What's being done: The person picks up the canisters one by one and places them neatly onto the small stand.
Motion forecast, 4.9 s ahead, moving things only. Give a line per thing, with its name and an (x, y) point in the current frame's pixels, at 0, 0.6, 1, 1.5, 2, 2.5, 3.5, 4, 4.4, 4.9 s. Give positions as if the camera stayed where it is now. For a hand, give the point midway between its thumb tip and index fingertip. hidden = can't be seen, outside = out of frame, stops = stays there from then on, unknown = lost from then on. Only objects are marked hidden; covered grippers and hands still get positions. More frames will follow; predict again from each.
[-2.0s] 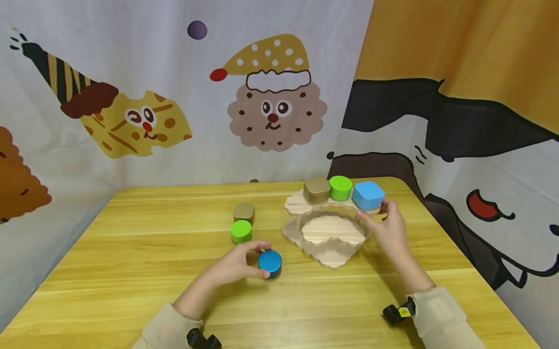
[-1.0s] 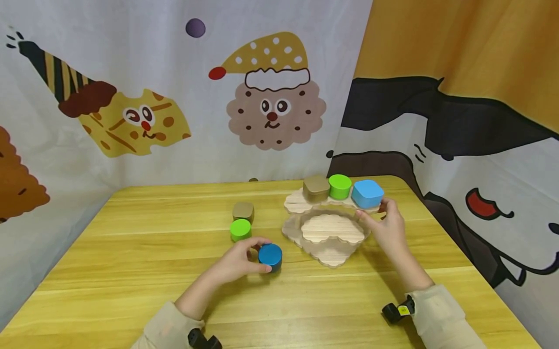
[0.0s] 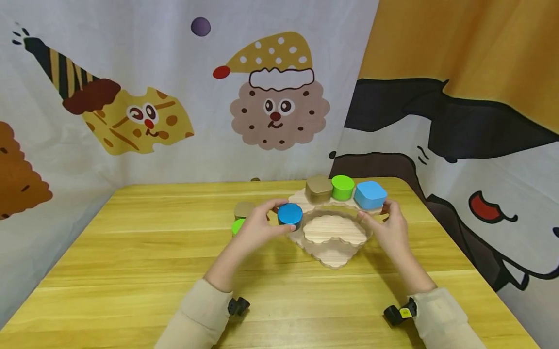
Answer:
dark blue round canister: (290, 216) (297, 198) stops
left hand: (295, 214) (300, 195) (299, 191) (300, 192) (298, 191) (267, 186) (250, 201) (249, 206) (248, 205) (250, 195)

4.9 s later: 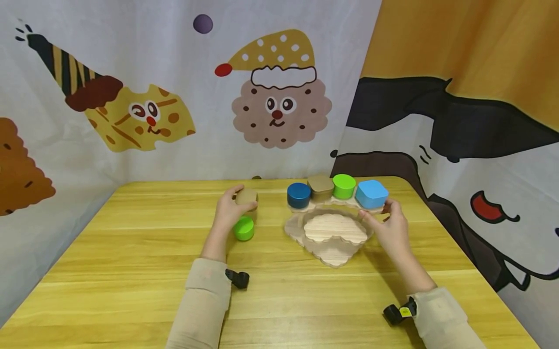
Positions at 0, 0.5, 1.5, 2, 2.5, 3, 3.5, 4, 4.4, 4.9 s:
gold square canister: (247, 200) (255, 186) (303, 201) (330, 220) (341, 224) (344, 225) (346, 222) (351, 222) stops
left hand: (251, 193) (261, 182) (311, 198) (340, 217) (351, 221) (353, 222) (354, 219) (360, 220) (361, 220) (346, 226)

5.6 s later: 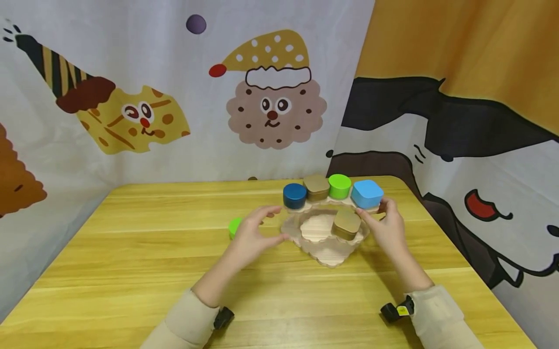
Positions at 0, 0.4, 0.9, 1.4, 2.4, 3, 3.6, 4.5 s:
green round canister: (237, 228) (237, 228) (237, 228) (239, 229) (247, 223) (267, 229) (293, 230) (311, 231)
left hand: (287, 223) (254, 216) (241, 218) (241, 225) (249, 220) (272, 226) (300, 228) (319, 227)

